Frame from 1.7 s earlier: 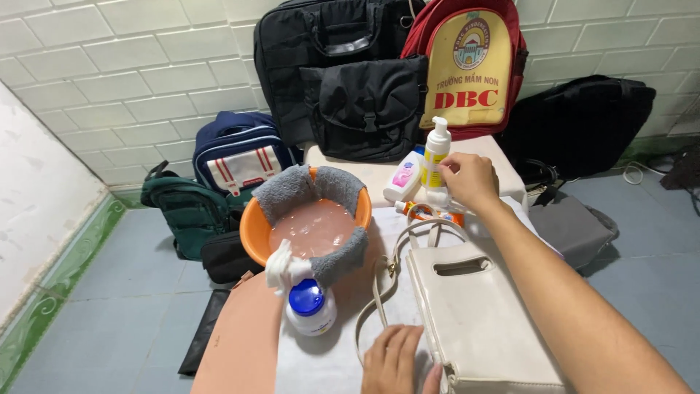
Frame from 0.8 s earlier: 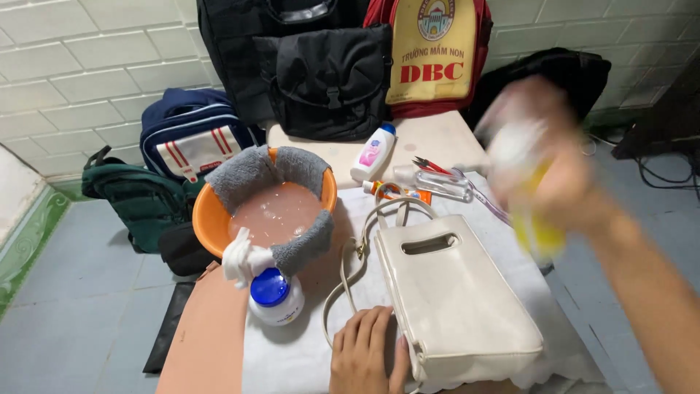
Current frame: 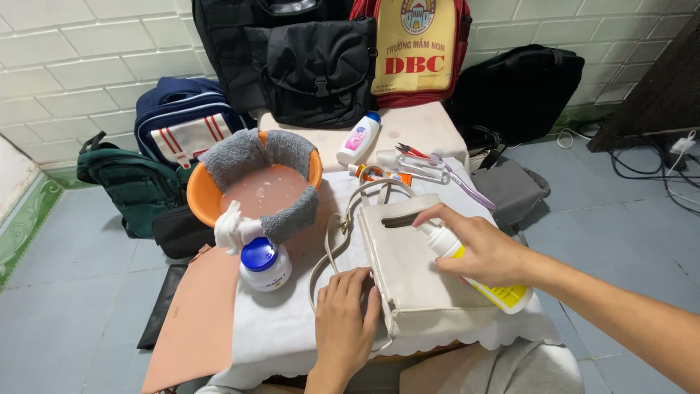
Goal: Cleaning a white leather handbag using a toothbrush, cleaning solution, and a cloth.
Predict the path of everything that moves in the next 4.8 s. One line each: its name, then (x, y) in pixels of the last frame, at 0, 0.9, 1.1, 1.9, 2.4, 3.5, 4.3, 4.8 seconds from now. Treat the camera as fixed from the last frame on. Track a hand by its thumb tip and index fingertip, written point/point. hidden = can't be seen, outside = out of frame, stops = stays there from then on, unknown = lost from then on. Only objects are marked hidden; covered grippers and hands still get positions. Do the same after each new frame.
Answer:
white and yellow foam pump bottle: (479, 269) (485, 281) (483, 279) (463, 278) (487, 277) (498, 284) (511, 279) (497, 155)
left hand: (376, 292)/(369, 271) (374, 296)/(367, 276) (379, 308)/(373, 285) (520, 315)/(518, 318) (539, 317)/(528, 306) (549, 324)/(528, 305) (561, 322)/(547, 315) (402, 317)/(397, 297)
right hand: (446, 265)/(421, 228) (449, 270)/(432, 232) (445, 271)/(430, 232) (445, 282)/(423, 236) (464, 277)/(436, 225) (472, 277)/(460, 234) (483, 269)/(473, 212) (473, 132)/(492, 89)

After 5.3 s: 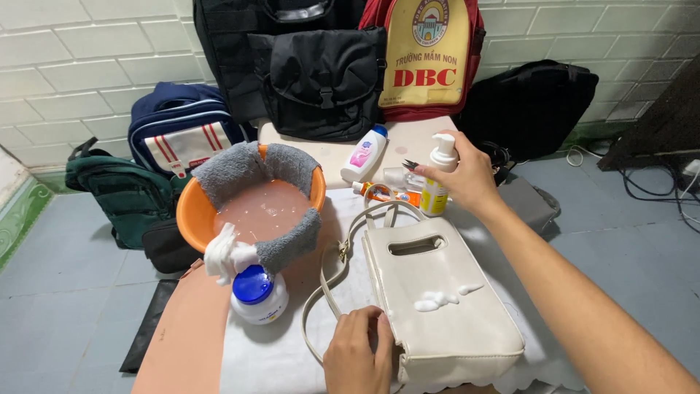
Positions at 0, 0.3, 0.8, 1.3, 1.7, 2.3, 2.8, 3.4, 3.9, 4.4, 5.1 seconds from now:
purple toothbrush: (484, 217) (484, 213) (484, 207) (507, 272) (494, 326) (494, 287) (474, 251) (490, 277) (472, 245) (494, 267) (475, 284)
white leather handbag: (440, 298) (440, 298) (440, 298) (440, 298) (440, 298) (429, 304) stops
left hand: (382, 320)/(375, 311) (385, 298)/(376, 312) (393, 296)/(388, 299) (381, 307)/(377, 298) (378, 306)/(373, 297) (377, 308)/(374, 299) (375, 312)/(370, 301) stops
right hand: (419, 170)/(439, 137) (424, 195)/(451, 146) (490, 216)/(496, 215) (529, 291)/(511, 272) (527, 342)/(495, 320) (515, 292)/(494, 286) (496, 266)/(477, 255) (516, 283)/(492, 277) (487, 264)/(470, 250) (519, 297)/(494, 274) (501, 319)/(472, 298)

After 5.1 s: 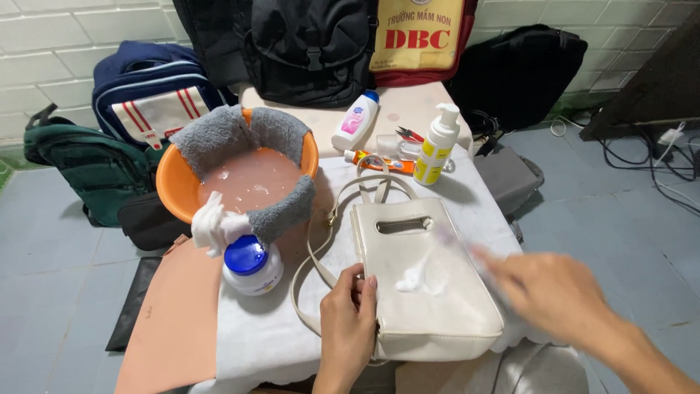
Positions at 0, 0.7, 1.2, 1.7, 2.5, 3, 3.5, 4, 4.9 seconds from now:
purple toothbrush: (468, 251) (441, 251) (435, 223) (418, 221) (386, 227) (372, 231) (392, 225) (403, 249) (470, 252)
right hand: (494, 284)/(465, 264) (470, 269)/(451, 250) (444, 250)/(436, 226) (421, 248)/(413, 233) (401, 252)/(391, 239) (391, 252)/(380, 239) (412, 253)/(399, 241) (427, 273)/(413, 256) (481, 284)/(469, 268)

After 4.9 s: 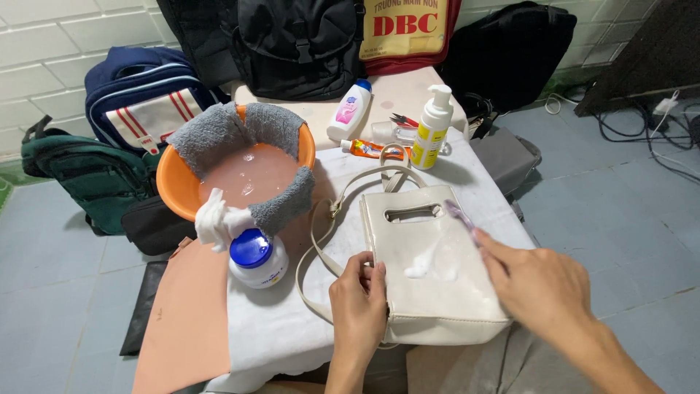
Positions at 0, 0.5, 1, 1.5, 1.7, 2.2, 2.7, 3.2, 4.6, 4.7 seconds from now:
purple toothbrush: (472, 229) (446, 264) (453, 238) (398, 235) (420, 270) (480, 237) (432, 290) (417, 234) (436, 261) (438, 247)
white leather handbag: (430, 263) (425, 262) (424, 262) (424, 262) (426, 260) (441, 257) (435, 253) (429, 247) stops
left hand: (379, 268)/(377, 261) (379, 269)/(374, 259) (379, 271)/(374, 261) (376, 270)/(372, 261) (378, 270)/(374, 262) (463, 341)/(385, 250) (457, 318)/(370, 270) (452, 313)/(370, 267) (447, 311)/(379, 275) (447, 309)/(380, 276)
right hand: (484, 260)/(472, 245) (476, 279)/(457, 262) (470, 268)/(455, 252) (419, 261)/(402, 244) (458, 292)/(432, 279) (509, 261)/(485, 246) (489, 300)/(446, 290) (452, 248)/(425, 237) (473, 260)/(450, 253) (469, 264)/(448, 257)

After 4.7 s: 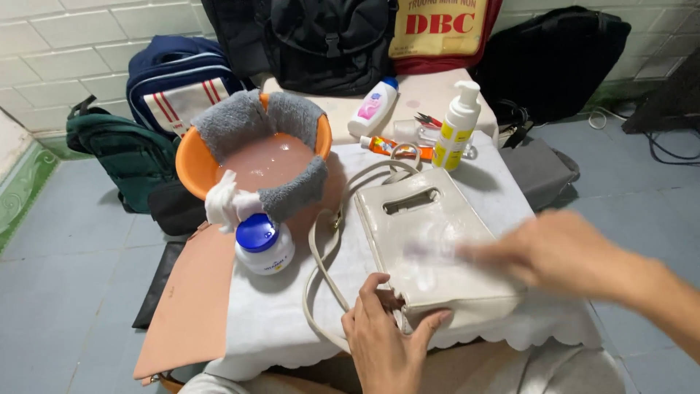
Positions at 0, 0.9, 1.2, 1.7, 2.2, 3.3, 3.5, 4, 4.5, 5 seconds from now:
purple toothbrush: (448, 252) (418, 229) (405, 208) (391, 195) (418, 205) (446, 286) (478, 210) (440, 281) (447, 236) (444, 227)
left hand: (452, 317)/(386, 276) (452, 319)/(389, 279) (452, 316)/(389, 279) (450, 316)/(390, 278) (447, 317)/(389, 278) (445, 318)/(395, 293) (445, 317)/(394, 299) (444, 317)/(392, 306) stops
right hand: (479, 271)/(459, 263) (442, 246)/(423, 228) (428, 227)/(408, 212) (410, 217)/(396, 202) (440, 239)/(414, 221) (506, 286)/(458, 269) (501, 234)/(478, 218) (484, 280)/(450, 268) (475, 253)/(452, 238) (473, 251)/(450, 240)

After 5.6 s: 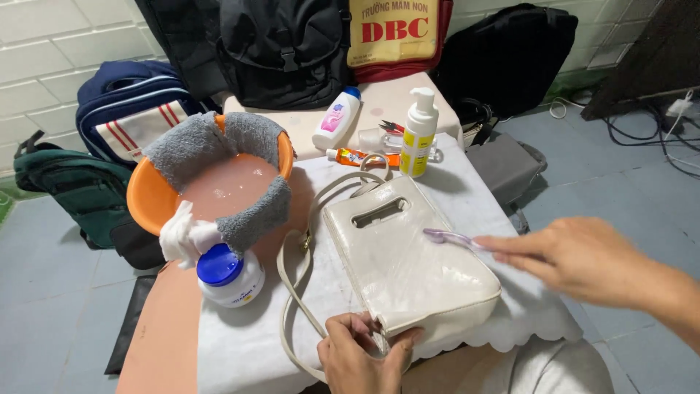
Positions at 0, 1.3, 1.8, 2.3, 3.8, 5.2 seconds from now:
purple toothbrush: (468, 243) (466, 340) (422, 351) (507, 333) (496, 287) (497, 295)
left hand: (419, 334)/(368, 330) (421, 336)/(371, 333) (419, 334)/(373, 330) (429, 344)/(360, 298) (429, 336)/(356, 290) (430, 340)/(365, 295)
right hand: (504, 271)/(481, 265) (495, 389)/(481, 350) outside/(434, 367) (525, 376)/(519, 348) (543, 297)/(513, 289) (544, 316)/(509, 297)

